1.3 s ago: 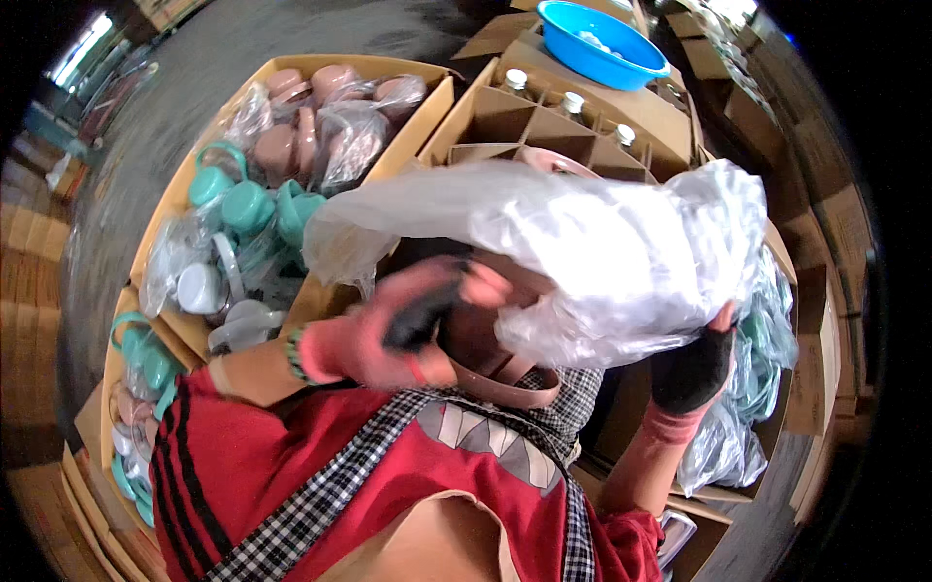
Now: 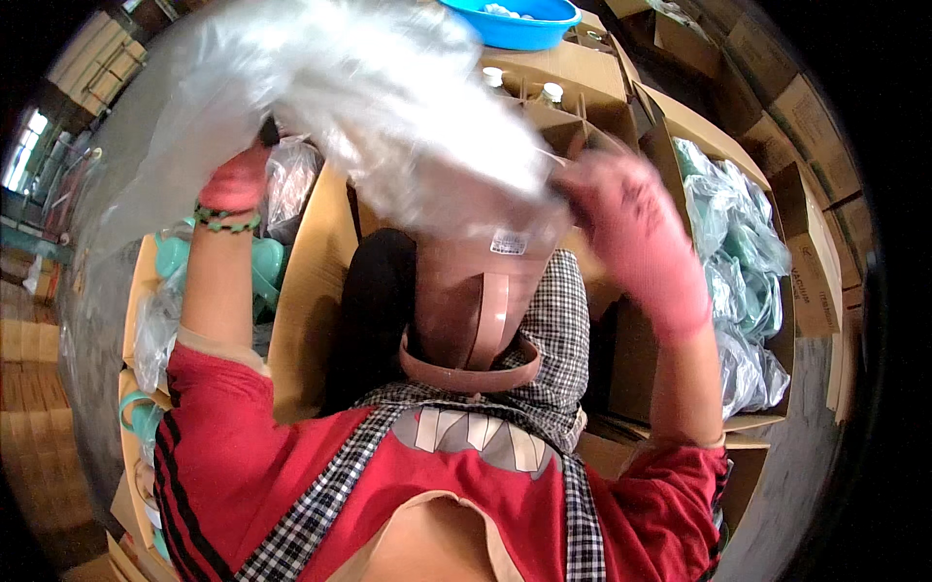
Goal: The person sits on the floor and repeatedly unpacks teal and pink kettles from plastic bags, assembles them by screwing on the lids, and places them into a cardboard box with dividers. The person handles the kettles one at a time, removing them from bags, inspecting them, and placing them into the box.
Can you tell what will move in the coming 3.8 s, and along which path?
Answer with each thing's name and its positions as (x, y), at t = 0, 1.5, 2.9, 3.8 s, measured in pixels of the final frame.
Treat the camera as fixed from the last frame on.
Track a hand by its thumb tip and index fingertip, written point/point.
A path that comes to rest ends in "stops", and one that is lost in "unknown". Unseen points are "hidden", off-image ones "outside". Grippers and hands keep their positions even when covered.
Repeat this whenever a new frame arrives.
pink vacuum flask: (481, 276) (489, 250) (785, 465) (706, 492)
clear plastic bag: (349, 109) (469, 126) (694, 299) (674, 476)
left hand: (277, 101)/(270, 87) (366, 378)/(379, 353) (655, 544)/(697, 560) (561, 293)/(598, 265)
right hand: (577, 211)/(566, 175) (468, 336)/(470, 323) (668, 453)/(687, 404) (699, 504)/(698, 501)

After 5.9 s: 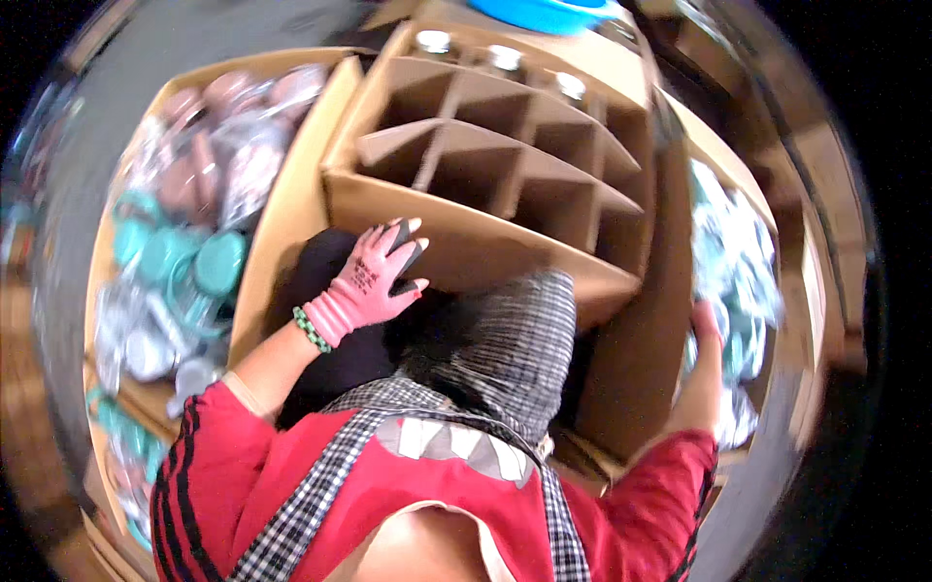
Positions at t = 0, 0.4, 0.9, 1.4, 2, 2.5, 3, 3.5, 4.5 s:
teal vacuum flask: hidden (694, 293) (703, 333) (664, 182) (523, 214) (496, 260) (517, 271) (581, 296) (552, 105)
clear plastic bag: hidden (692, 307) (698, 355) (760, 336) (437, 307) (399, 350) (423, 337) (508, 320) (502, 307)
teal flask cup lid: hidden hidden hidden hidden (599, 142) (610, 147) (660, 242) (686, 273) (606, 344)
left hand: (411, 283)/(413, 243) (438, 331)/(450, 297) (431, 330)/(440, 299) (539, 322)/(555, 176) (380, 364)/(376, 334) (395, 380)/(403, 355) (426, 367)/(425, 322) (465, 369)/(480, 325) (464, 395)/(474, 385)
right hand: (685, 305)/(686, 303) (696, 264)/(690, 272) (755, 333)/(751, 327) (861, 377)/(857, 306) (586, 301)/(562, 278) (769, 387)/(785, 318) (666, 305)/(706, 180) (701, 272)/(709, 226) (692, 237)/(686, 206)

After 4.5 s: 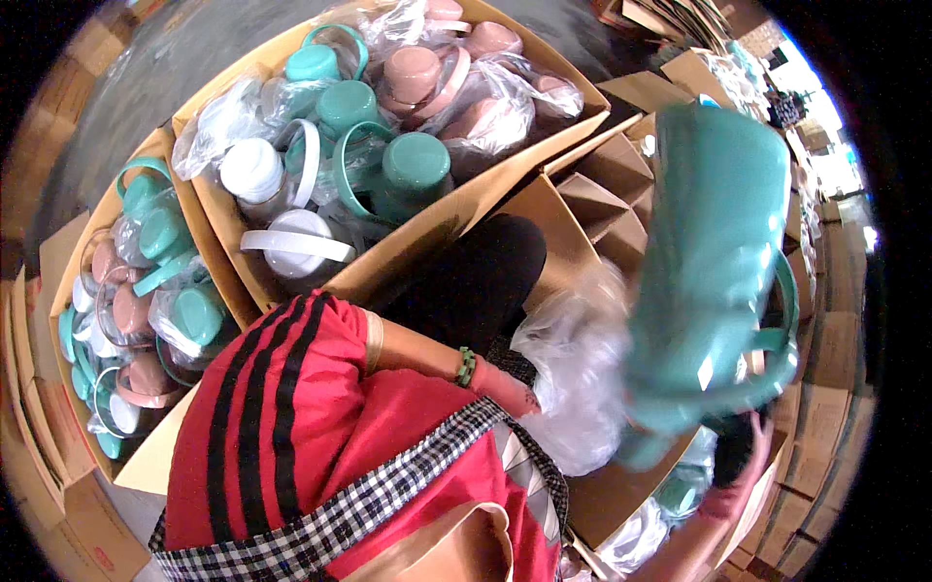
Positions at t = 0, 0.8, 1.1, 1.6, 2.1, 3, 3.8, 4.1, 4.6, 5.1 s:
teal vacuum flask: (706, 262) (578, 320) (589, 333) (572, 327) (576, 325) (571, 326) (571, 326) (571, 326) (571, 326) (571, 313)
clear plastic bag: (575, 371) (481, 328) stops
teal flask base cap: (721, 128) (657, 291) (670, 316) (674, 293) (673, 291) (718, 206) (648, 196) (654, 194) (606, 146) (606, 119)
silver glass flask liner: (699, 246) (699, 246) (699, 246) (699, 246) (699, 246) hidden (687, 249) (690, 251) (780, 254) (706, 207)
left hand: (512, 418)/(520, 415) (523, 342)/(533, 318) (681, 275)/(672, 263) (672, 328)/(694, 284) (693, 309)/(706, 277) (704, 216)/(697, 192) (628, 188)/(620, 183) (630, 181)/(633, 187) (631, 151)/(660, 164) (648, 110)/(670, 119)
right hand: (745, 401)/(749, 381) (524, 432)/(529, 413) (718, 357)/(699, 328) (701, 342)/(688, 318) (702, 333)/(685, 310) (707, 222)/(740, 227) (683, 238)/(698, 242) (692, 242)/(703, 246) (807, 343)/(806, 339) (704, 299)/(682, 275)

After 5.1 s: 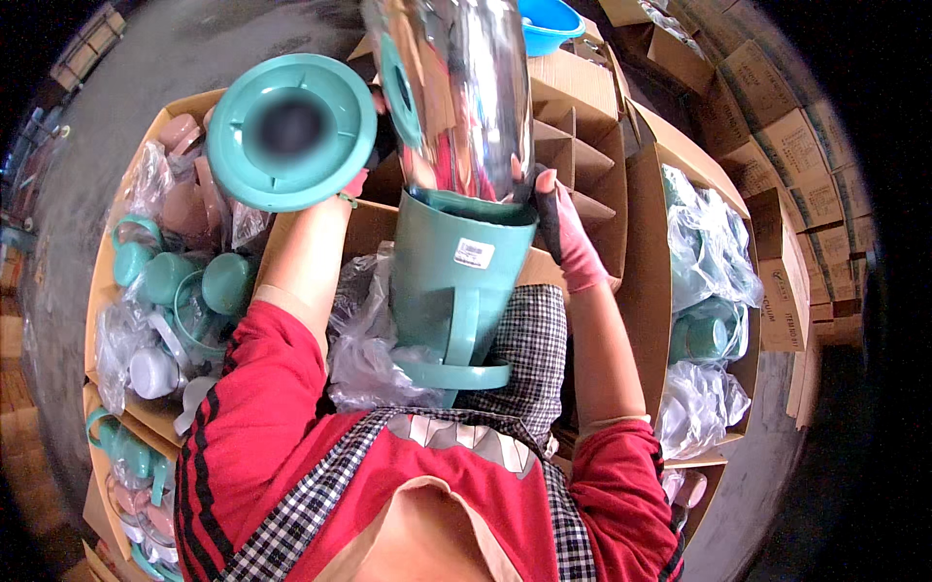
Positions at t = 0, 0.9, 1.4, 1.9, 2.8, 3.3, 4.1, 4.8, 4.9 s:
teal vacuum flask: (454, 284) (461, 293) (467, 288) (469, 275) (467, 277) (454, 268) (463, 300) (450, 300) (462, 308)
teal flask base cap: (291, 131) (319, 214) (500, 114) (482, 185) (519, 203) (494, 189) (522, 217) (483, 232) (521, 269)
silver glass flask liner: (459, 95) (479, 222) (479, 222) hidden hidden hidden hidden hidden hidden
left hand: (321, 79)/(347, 62) (361, 180)/(373, 156) (424, 123)/(416, 59) (436, 186)/(442, 155) (476, 154)/(476, 158) (437, 152)/(438, 161) (505, 188)/(479, 186) (414, 162)/(457, 181) (436, 193)/(480, 213)
right hand: (550, 176)/(520, 167) (502, 253)/(485, 206) (608, 105)/(535, 102) (548, 162)/(510, 166) (583, 172)/(545, 170) (566, 196)/(539, 175) (579, 180)/(534, 172) (540, 237)/(516, 204) (559, 285)/(534, 268)

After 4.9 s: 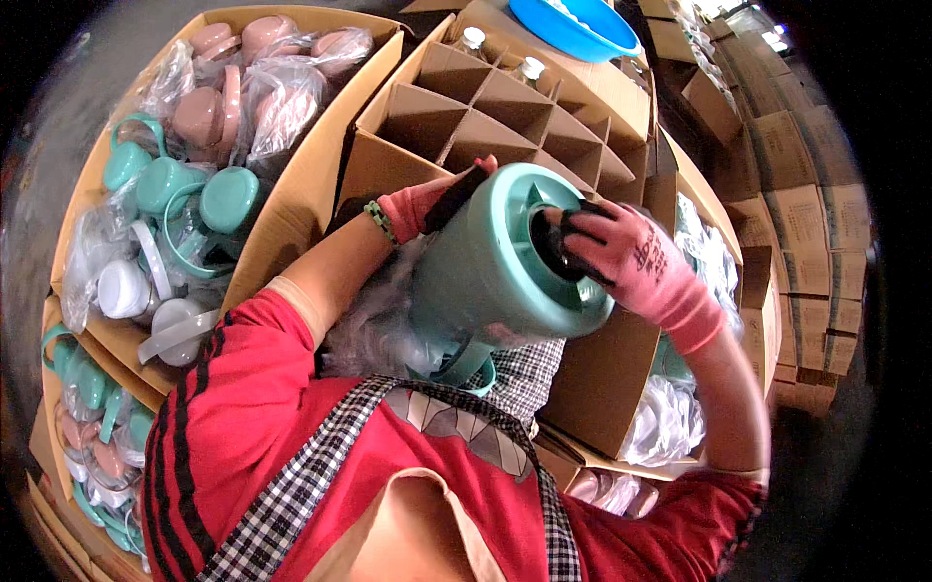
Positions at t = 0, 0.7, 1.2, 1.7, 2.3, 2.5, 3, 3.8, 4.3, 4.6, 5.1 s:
teal vacuum flask: (488, 269) (501, 266) (518, 266) (496, 253) (493, 250) (493, 250) (493, 250) (493, 250) (557, 252) (639, 271) (620, 343)
clear plastic bag: (376, 327) (376, 327) (363, 298) outside (588, 257) (552, 212) (602, 95) (502, 221) (625, 201) (620, 368) (580, 399)
teal flask base cap: (546, 247) (559, 219) (581, 214) (536, 184) (550, 175) (556, 171) (556, 171) (556, 171) hidden hidden hidden
left hand: (479, 157)/(516, 186) (476, 157)/(507, 178) (323, 237)/(322, 228) outside (449, 290)/(469, 237) (485, 227)/(495, 173) outside (347, 343)/(359, 341) (347, 248)/(364, 234) (544, 192)/(583, 218) (415, 323)/(416, 318)
right hand: (592, 266)/(576, 244) (577, 324)/(590, 302) (485, 339)/(481, 334) (458, 332)/(459, 315) (608, 271)/(581, 242) (479, 345)/(505, 281) (624, 218)/(628, 183) (536, 319)/(524, 294) (627, 283)/(649, 278) (702, 361)/(724, 342) (623, 401)/(661, 402)

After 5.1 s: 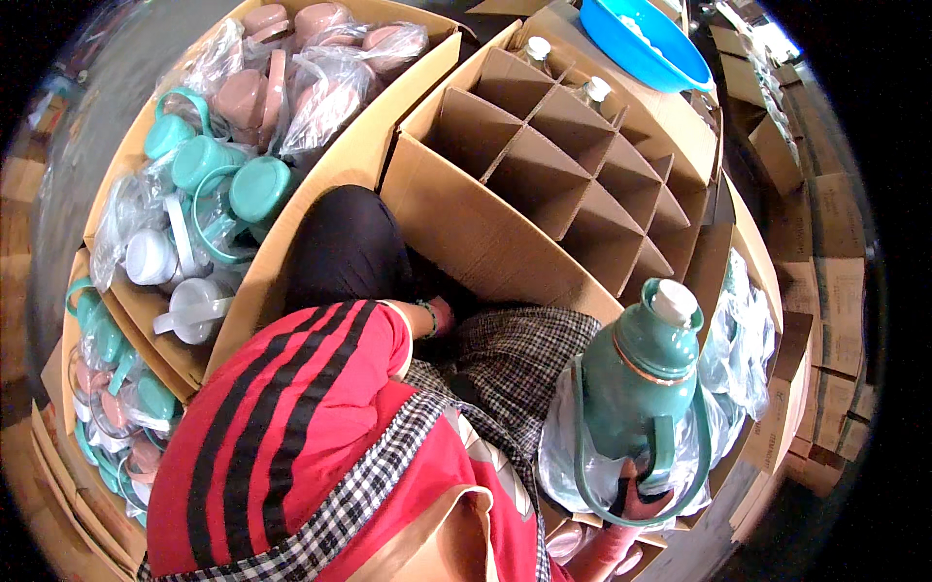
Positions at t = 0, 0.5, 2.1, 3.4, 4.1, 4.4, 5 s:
teal vacuum flask: (638, 400) (650, 383) (638, 392) (689, 436) stops
clear plastic bag: (582, 451) (599, 455) (559, 440) hidden hidden hidden hidden
teal flask cup lid: hidden (523, 161) (736, 365) (712, 441) stops
bagged teal vacuum flask: (704, 421) (704, 421) (704, 421) (704, 421) (723, 447) (720, 444) (736, 489)
left hand: (437, 334)/(439, 328) (483, 151)/(485, 108) (703, 450)/(734, 314) (550, 392)/(573, 356) (538, 433)/(567, 413) (535, 435)/(562, 413) (545, 431)/(565, 413)
right hand: (627, 462)/(666, 468) (654, 461)/(711, 470) (603, 482)/(617, 443) (697, 458)/(693, 456) (726, 444)/(742, 432) (726, 438)/(735, 426) (761, 501)/(777, 501)

